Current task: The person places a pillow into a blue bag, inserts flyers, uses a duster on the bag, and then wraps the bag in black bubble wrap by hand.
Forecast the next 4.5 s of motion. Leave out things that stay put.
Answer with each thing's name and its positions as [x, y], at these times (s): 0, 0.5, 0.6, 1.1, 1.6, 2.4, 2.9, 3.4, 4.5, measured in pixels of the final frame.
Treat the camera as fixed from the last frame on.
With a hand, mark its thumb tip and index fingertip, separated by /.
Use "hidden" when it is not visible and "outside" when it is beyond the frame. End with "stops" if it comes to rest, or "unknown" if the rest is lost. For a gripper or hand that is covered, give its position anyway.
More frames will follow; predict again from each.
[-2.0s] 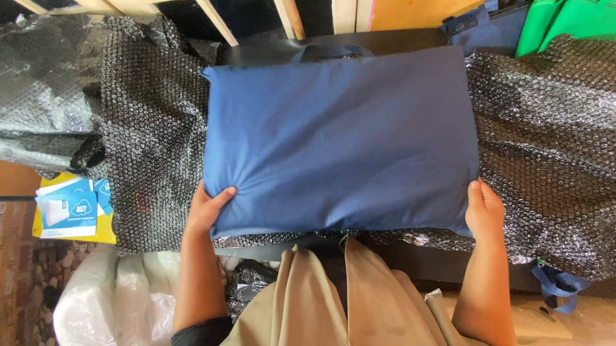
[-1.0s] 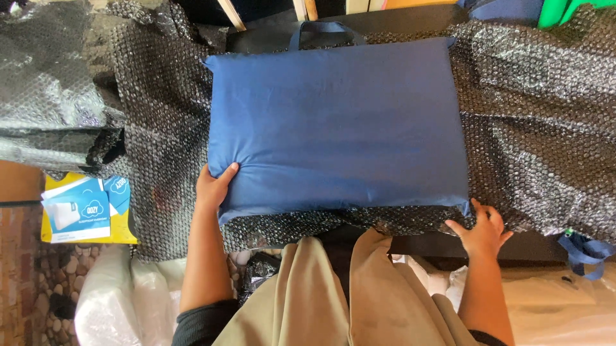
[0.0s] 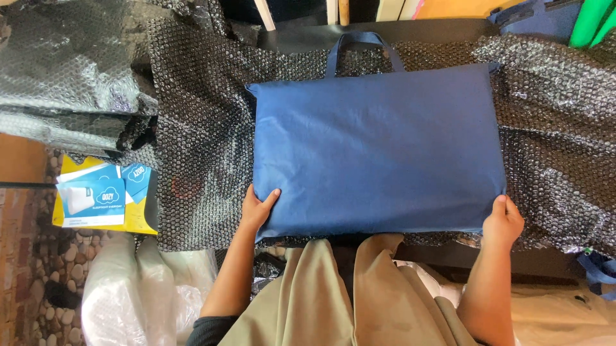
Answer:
blue bag with pillow inside: [377, 154] [376, 137] [377, 138] [378, 138] [380, 137] [411, 132] stops
black bubble wrap sheet: [544, 144] [544, 144] [544, 144] [544, 144] [198, 161] [293, 138] [287, 144] [294, 148] [293, 141]
left hand: [277, 190]/[264, 184] [278, 175]/[261, 170] [274, 173]/[261, 168] [174, 189]/[144, 188] [163, 180]/[168, 164] [344, 177]/[335, 156] [338, 186]/[324, 162] [263, 230]/[254, 224] [292, 208]/[259, 174]
right hand: [503, 197]/[498, 201] [499, 182]/[488, 189] [500, 182]/[489, 183] [500, 180]/[502, 175] [502, 181]/[503, 175] [481, 158]/[508, 141] [320, 119]/[313, 100] [322, 122]/[323, 99] [354, 212]/[345, 172]

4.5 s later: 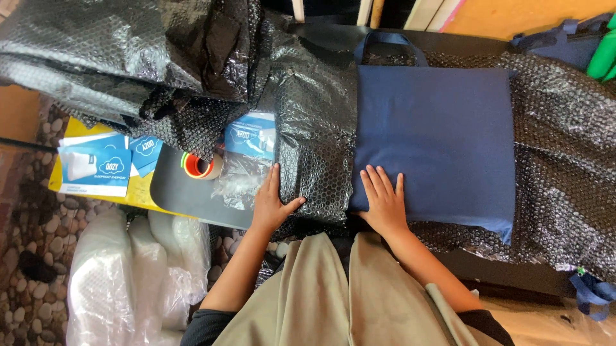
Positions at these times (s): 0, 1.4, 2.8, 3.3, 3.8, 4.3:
black bubble wrap sheet: [316, 135] [317, 139] [311, 140] [306, 147] [311, 147] [305, 145]
left hand: [306, 200]/[278, 163] [362, 199]/[385, 182] [304, 233]/[310, 231] [331, 232]/[328, 234] [344, 233]/[344, 226] [363, 223]/[365, 217]
right hand: [364, 212]/[362, 172] [453, 238]/[463, 229] [405, 198]/[420, 169] [386, 237]/[384, 235] [392, 232]/[393, 229] [388, 220]/[394, 218]

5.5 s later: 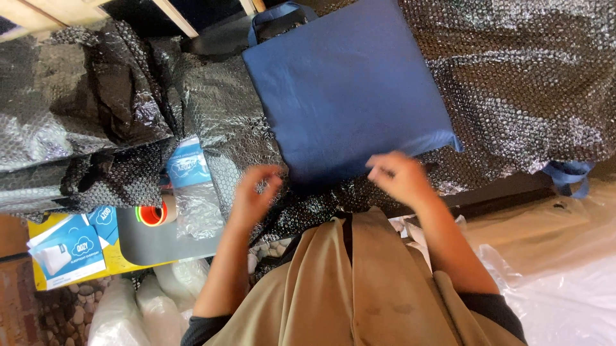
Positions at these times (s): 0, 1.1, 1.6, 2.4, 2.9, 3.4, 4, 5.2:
black bubble wrap sheet: [501, 91] [499, 76] [366, 85] [333, 110] [328, 119] [329, 103] [319, 86] [320, 69]
left hand: [282, 181]/[283, 173] [303, 169]/[275, 138] [227, 145]/[251, 129] [266, 142]/[251, 142] [269, 156]/[262, 164] [274, 157]/[243, 133] [279, 145]/[254, 125] [275, 142]/[256, 134]
right hand: [375, 172]/[371, 167] [593, 96]/[602, 101] [325, 185]/[295, 186] [366, 211]/[365, 192] [363, 209]/[364, 193] [437, 45]/[435, 42] outside outside

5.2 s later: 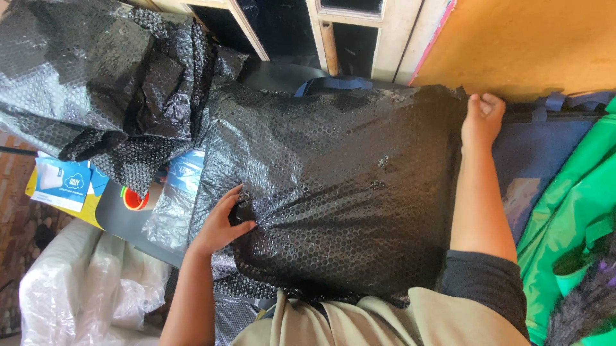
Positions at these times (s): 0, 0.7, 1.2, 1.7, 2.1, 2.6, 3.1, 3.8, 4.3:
black bubble wrap sheet: [332, 187] [311, 209] [301, 216] [312, 213] [309, 219] [310, 221] [305, 214] [302, 224] [295, 235]
left hand: [255, 223]/[246, 201] [235, 199]/[233, 195] [237, 213]/[237, 182] [247, 210]/[248, 179] [243, 225]/[245, 181] [243, 243]/[246, 183] [239, 241]/[244, 181] [234, 232]/[206, 190] [196, 277]/[191, 261]
right hand: [471, 96]/[483, 95] [333, 175]/[356, 153] [243, 215]/[240, 193] [242, 204]/[243, 184] [236, 210]/[241, 186] [259, 210]/[278, 187] [416, 270]/[438, 273] [338, 294]/[369, 273] [243, 302]/[231, 289]

